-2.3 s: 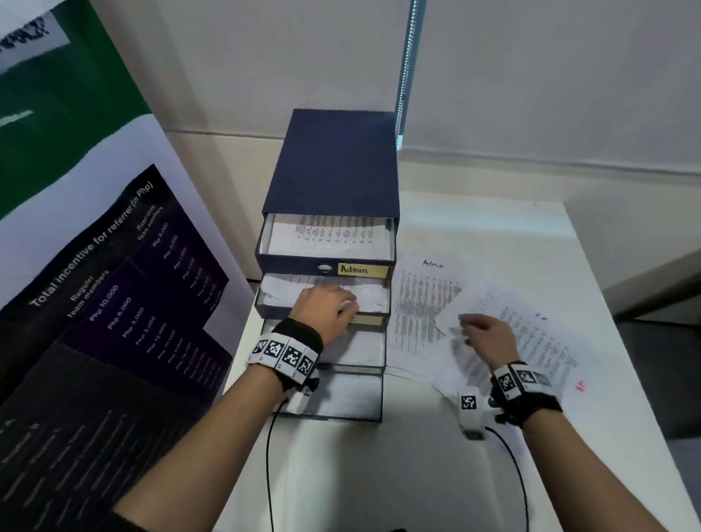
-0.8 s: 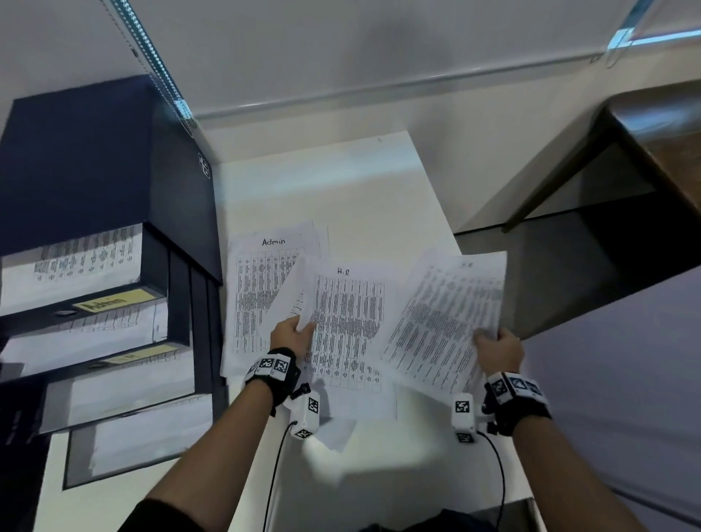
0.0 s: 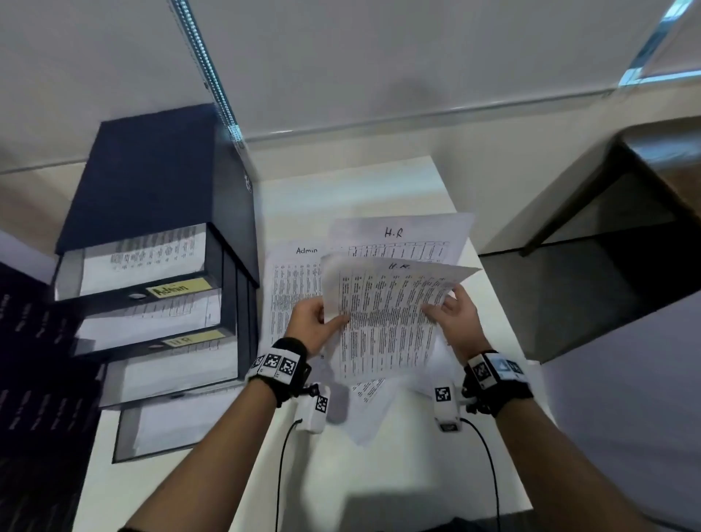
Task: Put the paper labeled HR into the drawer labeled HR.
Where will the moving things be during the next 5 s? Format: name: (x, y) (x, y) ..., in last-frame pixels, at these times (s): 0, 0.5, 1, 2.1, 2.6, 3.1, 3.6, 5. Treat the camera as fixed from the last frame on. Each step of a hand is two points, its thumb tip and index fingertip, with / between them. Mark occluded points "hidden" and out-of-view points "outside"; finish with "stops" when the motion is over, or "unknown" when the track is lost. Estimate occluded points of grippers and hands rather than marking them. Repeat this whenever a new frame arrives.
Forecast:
papers labeled H.R in black: (389, 307) (347, 299) (167, 406) (137, 325) (158, 318) stops
papers labeled HR in red: (380, 316) (380, 316) (380, 316) (380, 316) (380, 316) (349, 336) (371, 389) (387, 342)
left hand: (348, 318)/(344, 312) (293, 308)/(291, 316) (84, 359)/(90, 326) (114, 345)/(124, 334) (167, 327)/(175, 324) (267, 331)/(272, 317) (346, 350)/(339, 335) (354, 322)/(353, 319)
right hand: (424, 307)/(435, 285) (387, 313)/(385, 295) (215, 369)/(202, 345) (184, 327)/(184, 320) (233, 318)/(226, 316) (345, 368)/(358, 346) (416, 374)/(446, 345) (418, 314)/(438, 312)

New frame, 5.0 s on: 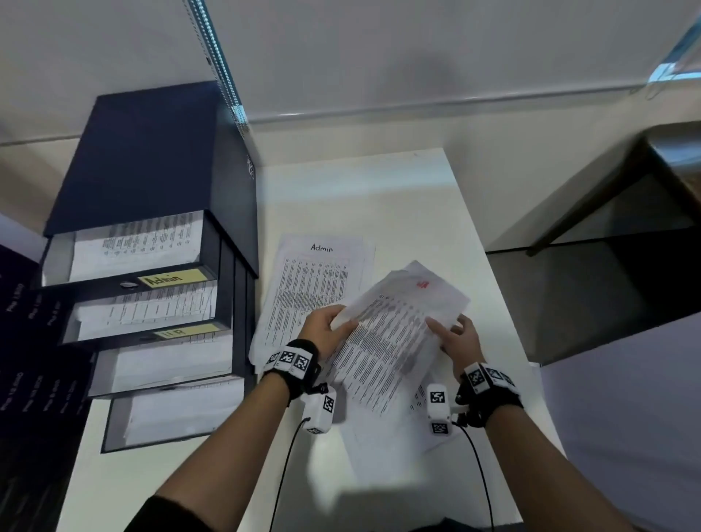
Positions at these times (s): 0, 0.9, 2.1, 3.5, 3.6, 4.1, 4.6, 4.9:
papers labeled HR in red: (389, 342) (269, 332) (169, 303) (151, 308) stops
papers labeled HR in red: (394, 439) (394, 439) (394, 439) (368, 359) (377, 362) (392, 361) (371, 286) (348, 303)
left hand: (356, 321)/(355, 318) (189, 325)/(201, 330) (97, 333)/(104, 324) (320, 358)/(310, 354) (320, 361)/(313, 352) (361, 357)/(340, 346) (308, 303)/(306, 292) (296, 314)/(291, 316)
right hand: (423, 316)/(443, 314) (311, 331)/(312, 283) (173, 328)/(171, 321) (392, 356)/(406, 368) (403, 355)/(413, 361) (414, 364)/(425, 363) (404, 300)/(417, 275) (385, 325)/(392, 304)

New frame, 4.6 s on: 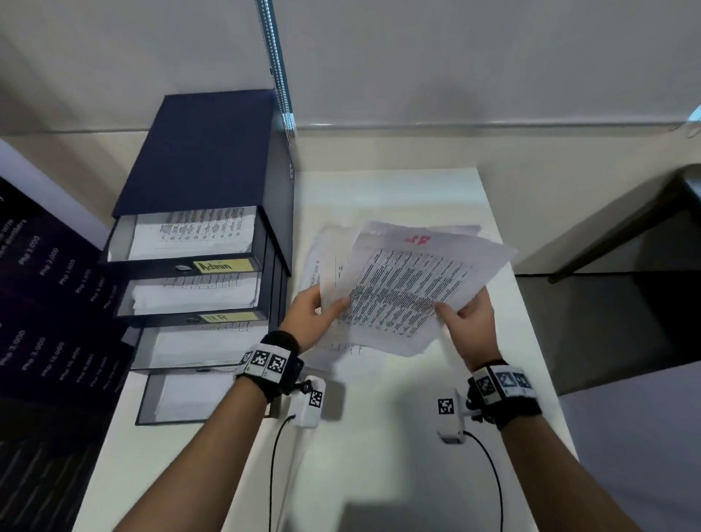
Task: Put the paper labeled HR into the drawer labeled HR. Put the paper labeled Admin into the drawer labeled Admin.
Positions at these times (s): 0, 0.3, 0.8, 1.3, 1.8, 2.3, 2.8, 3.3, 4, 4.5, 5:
papers labeled HR in red: (411, 291) (383, 307) (238, 356) (136, 368) (138, 322) (187, 297) (198, 291) stops
papers labeled Admin: (323, 274) (323, 274) (323, 274) (323, 274) (323, 274) (323, 274) (347, 313) (353, 330) (372, 335) (367, 336) (383, 323)
left hand: (347, 301)/(346, 291) (335, 311)/(329, 312) (206, 318)/(190, 268) (101, 369)/(100, 338) (113, 320)/(113, 306) (192, 299)/(196, 306) (293, 305)/(305, 302) (328, 329)/(311, 318) (324, 322)/(323, 311) (336, 320)/(323, 306) (322, 305)/(323, 309)
right hand: (438, 308)/(453, 285) (417, 331)/(425, 311) (306, 336)/(311, 288) (214, 342)/(212, 321) (226, 334)/(221, 322) (274, 293)/(268, 289) (353, 337)/(365, 329) (379, 340)/(402, 315) (398, 338)/(407, 335) (395, 338)/(407, 338) (415, 328)/(426, 339)

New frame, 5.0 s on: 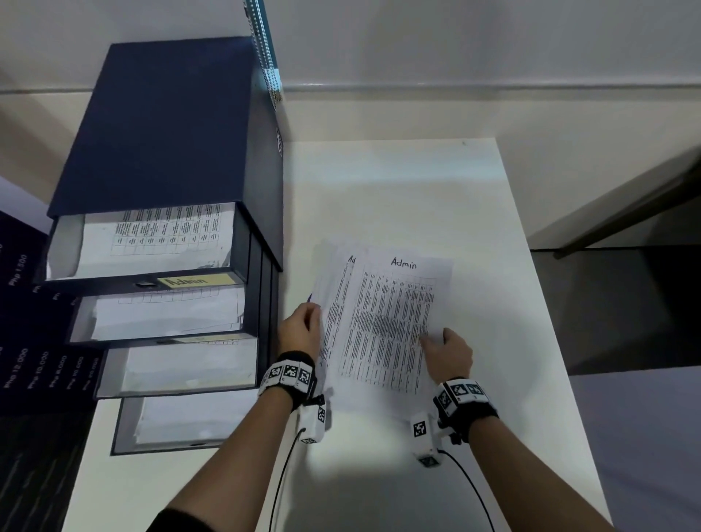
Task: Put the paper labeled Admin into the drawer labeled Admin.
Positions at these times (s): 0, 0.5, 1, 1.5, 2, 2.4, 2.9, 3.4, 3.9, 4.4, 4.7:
papers labeled Admin: (389, 329) (374, 329) (383, 315) (198, 356) (116, 297) (123, 268) (152, 234) (181, 230) (174, 232) (153, 233) (153, 233)
papers labeled Admin: hidden hidden (358, 378) (358, 378) (358, 378) (358, 378) (358, 378) (358, 378) (354, 335) (372, 323) (401, 333)
left hand: (319, 310)/(320, 314) (341, 323)/(332, 335) (326, 328)/(305, 301) (111, 349)/(72, 304) outside (21, 312)/(1, 282) (82, 263)/(86, 254) (126, 248)/(133, 253) (170, 242)/(168, 241) (330, 330)/(335, 320) (345, 330)/(340, 329)
right hand: (425, 335)/(437, 349) (391, 337)/(436, 309) (419, 348)/(424, 321) (245, 372)/(246, 304) (173, 295)/(177, 273) (177, 298)/(180, 268) (175, 244)/(193, 222) (142, 278)/(192, 284) (359, 288)/(400, 269) (402, 337)/(414, 341) (422, 346)/(437, 360)

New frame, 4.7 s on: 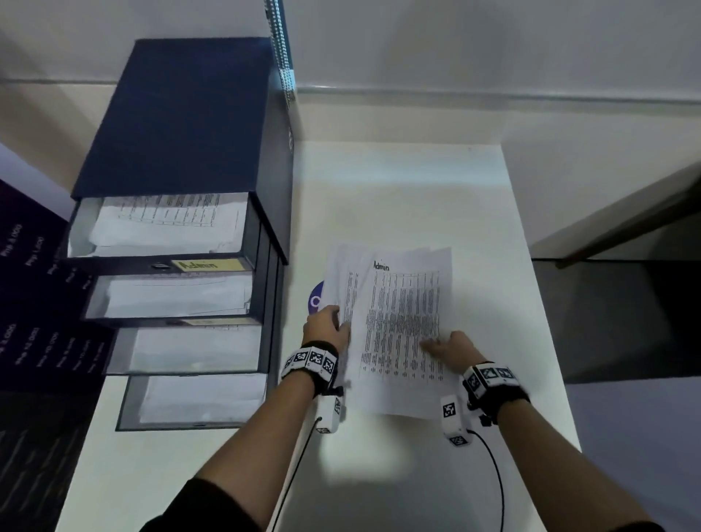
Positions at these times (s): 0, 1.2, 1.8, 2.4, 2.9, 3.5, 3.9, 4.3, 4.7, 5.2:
papers labeled Admin: (401, 329) (414, 267) (293, 314) (69, 305) (102, 252) (156, 225) (168, 223) stops
paper labeled ADMIN in faint capitals: hidden (372, 340) (372, 340) (372, 340) (372, 340) (372, 340) (372, 340) (372, 323) (380, 316) (407, 243)
left hand: (346, 323)/(342, 322) (359, 295)/(357, 280) (193, 257)/(184, 224) outside (12, 277)/(20, 243) (157, 247)/(170, 253) (182, 230)/(188, 237) (318, 298)/(333, 285) (334, 330)/(316, 303) (348, 274)/(344, 270)
right hand: (420, 342)/(435, 356) (435, 289)/(441, 276) (347, 292)/(394, 213) (132, 288)/(158, 273) (168, 283)/(183, 254) (214, 222)/(212, 210) (347, 262)/(350, 253) (386, 340)/(427, 321) (404, 335)/(408, 327) (429, 273)/(430, 274)

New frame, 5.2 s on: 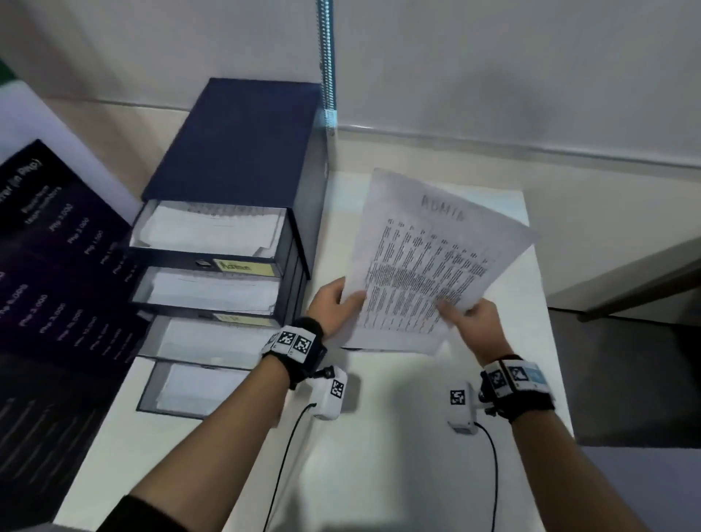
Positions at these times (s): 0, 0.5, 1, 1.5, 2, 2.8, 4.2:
paper labeled ADMIN in faint capitals: (422, 269) (268, 252) (147, 254) (173, 252) (208, 227) (184, 227) hidden
navy drawer labeled Admin: (206, 245) (206, 245) (206, 245) (206, 245) (206, 245) (194, 244) (224, 212)
navy drawer labeled HR: (208, 302) (208, 302) (208, 302) (208, 302) (208, 302) (196, 302) (241, 234)
navy drawer labeled Task List: (206, 346) (206, 346) (206, 346) (206, 346) (206, 346) (206, 346) (231, 247)
navy drawer labeled I.T: (195, 390) (195, 390) (195, 390) (195, 390) (195, 390) (195, 390) (240, 265)
left hand: (364, 290)/(361, 287) (145, 220)/(152, 183) (30, 264)/(57, 259) (97, 231)/(100, 228) (178, 233)/(188, 254) (86, 275)/(80, 253) (221, 232)/(199, 246)
right hand: (439, 298)/(441, 300) (337, 236)/(338, 198) (217, 261)/(220, 259) (213, 268)/(220, 248) (251, 233)/(263, 224) (218, 298)/(231, 254) (271, 238)/(260, 162)

